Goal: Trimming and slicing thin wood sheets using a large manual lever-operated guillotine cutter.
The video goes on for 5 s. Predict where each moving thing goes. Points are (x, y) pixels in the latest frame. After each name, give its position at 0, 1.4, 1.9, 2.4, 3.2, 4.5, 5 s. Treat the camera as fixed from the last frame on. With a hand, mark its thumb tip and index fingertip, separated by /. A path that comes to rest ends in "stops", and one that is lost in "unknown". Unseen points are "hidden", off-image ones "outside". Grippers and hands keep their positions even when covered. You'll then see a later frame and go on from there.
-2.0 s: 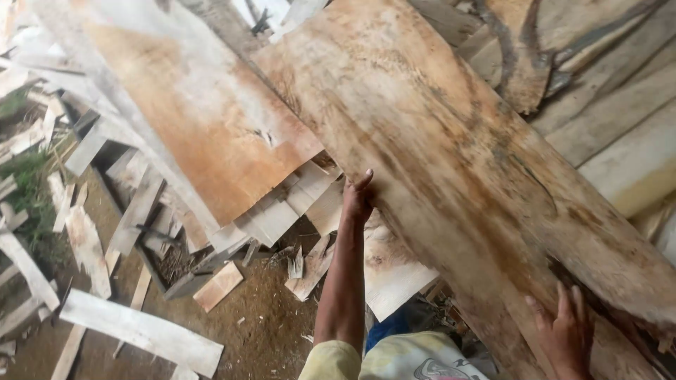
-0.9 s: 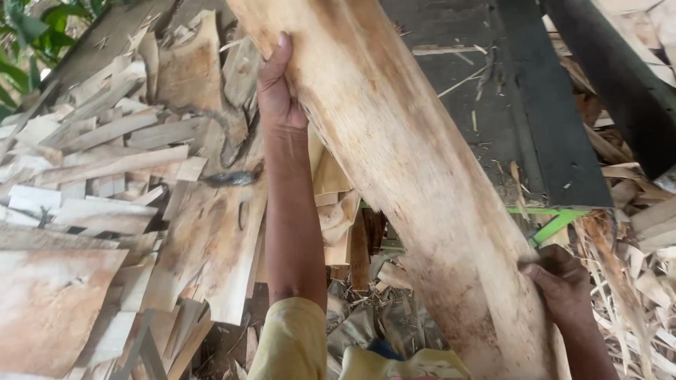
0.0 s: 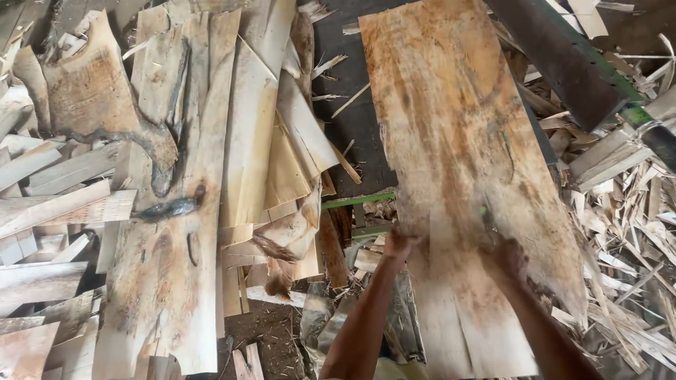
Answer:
large wood veneer sheet: (465, 174) (459, 169) (471, 118) (467, 163) (467, 156) (453, 121) (453, 114)
green guillotine blade lever with black handle: (565, 58) (565, 58) (565, 58) (565, 58) (565, 58) (548, 37) (569, 31)
left hand: (421, 240)/(407, 223) (425, 252)/(403, 225) (486, 220)/(472, 204) (434, 249)/(432, 236) (429, 242)/(419, 233) (442, 204)/(426, 193) (428, 178)/(432, 176)
right hand: (476, 243)/(487, 233) (452, 217)/(461, 194) (493, 201)/(482, 178) (511, 209)/(529, 188) (581, 229)/(576, 231) (579, 190)/(583, 181) (587, 181)/(589, 173)

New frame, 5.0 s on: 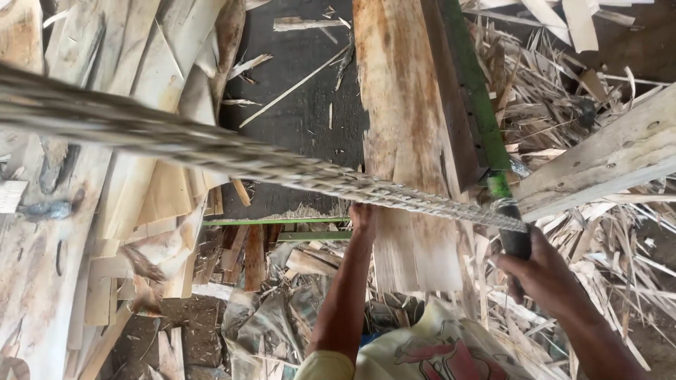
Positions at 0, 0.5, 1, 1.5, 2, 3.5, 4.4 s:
large wood veneer sheet: (407, 127) (399, 126) (396, 135) (399, 136) (386, 137) (414, 112) (421, 125)
green guillotine blade lever with black handle: (475, 95) (468, 104) (461, 112) (455, 123) (464, 103) (483, 85) (455, 112)
left hand: (366, 194)/(372, 191) (369, 189)/(367, 184) (366, 199)/(367, 190) (367, 192)/(364, 178) (359, 195)/(366, 191) (575, 162)/(583, 153) (443, 232)/(413, 217)
right hand: (492, 253)/(502, 241) (492, 247)/(510, 232) (483, 249)/(495, 221) (465, 246)/(479, 230) (491, 215)/(499, 202) (507, 230)/(521, 212) (482, 249)/(489, 236)

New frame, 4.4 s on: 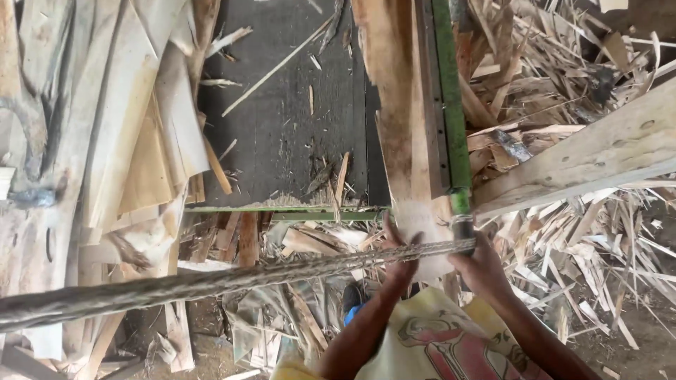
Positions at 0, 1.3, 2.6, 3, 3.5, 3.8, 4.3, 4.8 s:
large wood veneer sheet: (404, 116) (394, 105) (391, 145) (370, 136) (349, 129) (354, 129) (355, 127) (351, 116)
green guillotine blade lever with black handle: (446, 100) (454, 70) (450, 110) (458, 89) (471, 83) stops
left hand: (419, 231)/(390, 213) (348, 211)/(355, 207) (335, 232)/(343, 222) (333, 223)/(335, 216) (324, 231)/(315, 224) (320, 246)/(304, 237) (351, 252)/(348, 240) (374, 226)/(376, 218)
right hand: (450, 257)/(461, 242) (469, 241)/(483, 222) (446, 241)/(461, 234) (471, 232)/(487, 231) (449, 260)/(468, 247) (440, 245)/(447, 236) (500, 239)/(501, 237) (523, 198)/(519, 213)

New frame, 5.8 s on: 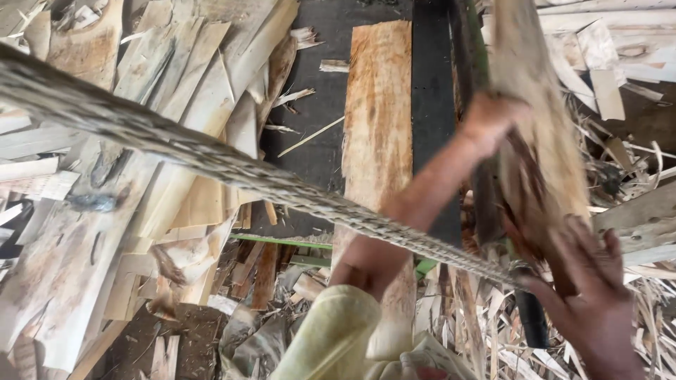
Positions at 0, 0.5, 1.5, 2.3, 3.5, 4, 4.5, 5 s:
large wood veneer sheet: (378, 164) (378, 164) (407, 157) (414, 174) (424, 157) (422, 150) (423, 148) (416, 145)
green guillotine blade lever with black handle: (478, 142) (478, 142) (478, 142) (478, 142) (497, 135) (493, 138) (487, 144) (470, 145)
brown veneer strip with pointed end: (539, 142) (234, 117) (232, 141) stops
left hand: (531, 109)/(526, 96) (278, 173)/(274, 162) (425, 254)/(430, 254) (386, 278)/(388, 270) (405, 263)/(406, 257) (405, 225)/(405, 219) (404, 220)/(404, 209) (396, 222)/(396, 220)
right hand: (528, 272)/(554, 235) (457, 321)/(453, 314) (404, 274)/(410, 264) (465, 296)/(470, 297) (512, 281)/(525, 268) (503, 279)/(518, 268) (502, 275)/(518, 266) (485, 294)/(490, 292)

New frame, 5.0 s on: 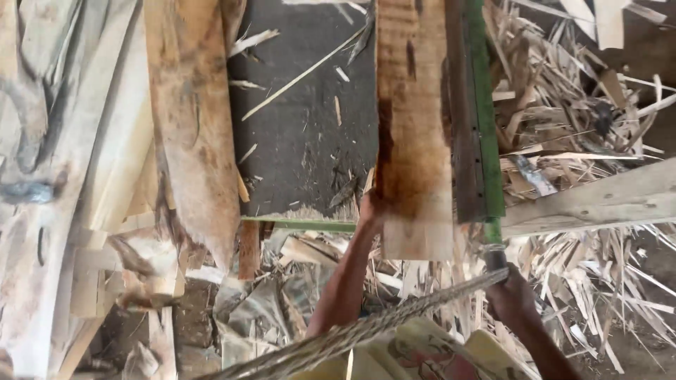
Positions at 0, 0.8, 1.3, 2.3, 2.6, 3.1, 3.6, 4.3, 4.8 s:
large wood veneer sheet: (415, 116) (389, 159) (387, 168) (379, 129) (376, 126) (401, 150) (410, 158) (429, 157) (433, 150)
green guillotine blade lever with black handle: (477, 116) (494, 146) (492, 112) (492, 112) (492, 112) (483, 110) (490, 121) (488, 121) (479, 117)
left hand: (388, 199)/(387, 195) (357, 255)/(357, 251) (362, 256)/(358, 246) (412, 230)/(391, 202) (383, 206)/(383, 205) (362, 240)/(356, 221) (383, 269)/(382, 273) (406, 247)/(399, 228) (420, 235)/(405, 207)
right hand: (485, 280)/(489, 276) (522, 295)/(505, 276) (437, 297)/(432, 281) unknown

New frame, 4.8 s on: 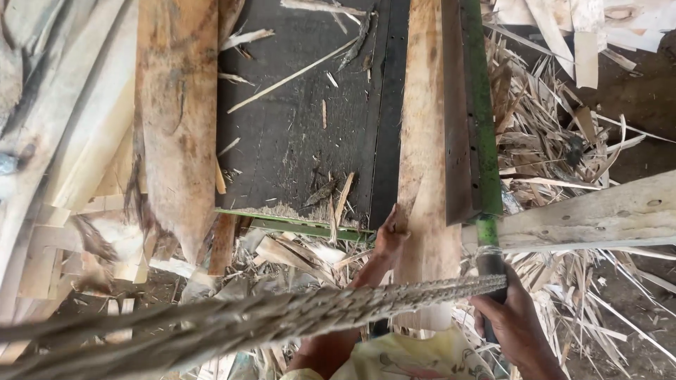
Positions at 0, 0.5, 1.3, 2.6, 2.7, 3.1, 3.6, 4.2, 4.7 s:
large wood veneer sheet: (427, 153) (425, 152) (416, 155) (421, 147) (422, 141) (423, 138) (424, 139) (421, 132) (394, 124)
green guillotine blade lever with black handle: (475, 116) (471, 122) (454, 129) (466, 137) (468, 136) (466, 141) (465, 144) (458, 139) (471, 127)
left hand: (408, 235)/(395, 206) (409, 224)/(397, 198) (408, 222)/(396, 195) (412, 203)/(399, 178) (411, 196)/(402, 172) (416, 182)/(411, 158) (413, 190)/(408, 156) (422, 189)/(408, 151) (373, 204)/(371, 201)
right hand: (470, 295)/(481, 266) (472, 292)/(478, 265) (453, 285)/(462, 268) (460, 288)/(472, 270) (461, 286)/(475, 270) (459, 286)/(473, 269) (466, 282)/(481, 266) (451, 282)/(464, 269) (456, 289)/(472, 272)

